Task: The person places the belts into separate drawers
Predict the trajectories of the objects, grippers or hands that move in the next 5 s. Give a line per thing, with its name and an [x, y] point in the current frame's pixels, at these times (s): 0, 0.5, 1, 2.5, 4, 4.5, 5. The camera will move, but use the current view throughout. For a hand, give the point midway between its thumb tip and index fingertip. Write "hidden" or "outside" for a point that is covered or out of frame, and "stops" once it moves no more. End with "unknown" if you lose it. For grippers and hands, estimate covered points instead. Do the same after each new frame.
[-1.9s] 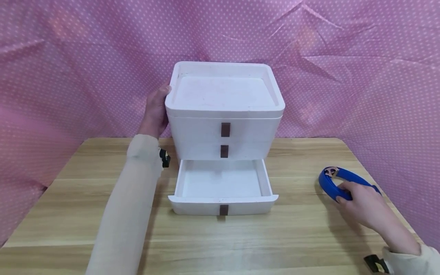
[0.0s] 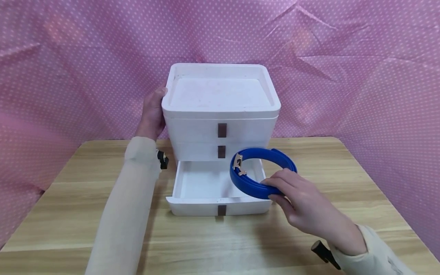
coiled blue belt: [263, 173] [247, 177] [243, 180] [234, 178] stops
right hand: [261, 191] [246, 193] [243, 195] [231, 188] [228, 188] [233, 188] [234, 220]

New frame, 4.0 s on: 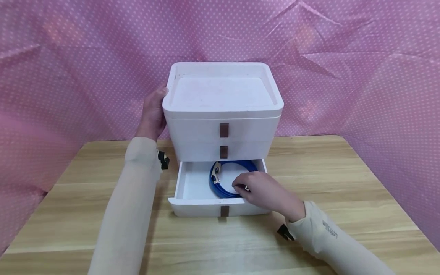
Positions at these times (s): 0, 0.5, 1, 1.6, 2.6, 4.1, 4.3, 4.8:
right hand: [231, 189] [236, 189] [237, 222] [229, 218] [227, 222] [222, 220] stops

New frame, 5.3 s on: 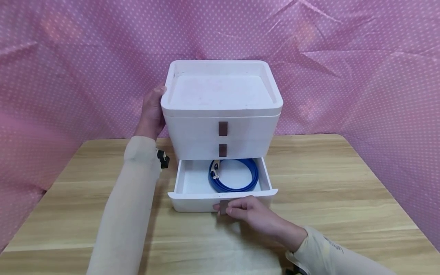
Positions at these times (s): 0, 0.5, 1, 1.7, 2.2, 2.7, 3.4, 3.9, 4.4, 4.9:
white drawer with brown tab: [223, 190] [223, 189] [222, 187] [221, 183] [222, 182] stops
right hand: [221, 214] [220, 211] [220, 208] [218, 201] [220, 200] [219, 198] stops

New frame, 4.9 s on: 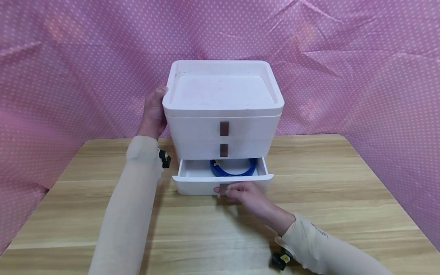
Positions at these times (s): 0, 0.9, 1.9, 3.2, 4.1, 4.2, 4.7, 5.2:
right hand: [221, 195] [221, 193] [220, 190] [221, 189] [222, 187] [222, 187] stops

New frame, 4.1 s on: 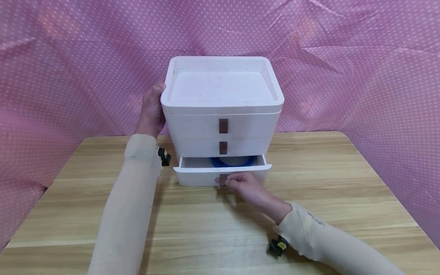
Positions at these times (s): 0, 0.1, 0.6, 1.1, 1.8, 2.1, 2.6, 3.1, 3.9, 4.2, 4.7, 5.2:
right hand: [222, 186] [222, 186] [221, 183] [221, 183] [220, 180] [224, 180] [222, 179] [219, 176] [222, 175] [220, 173] stops

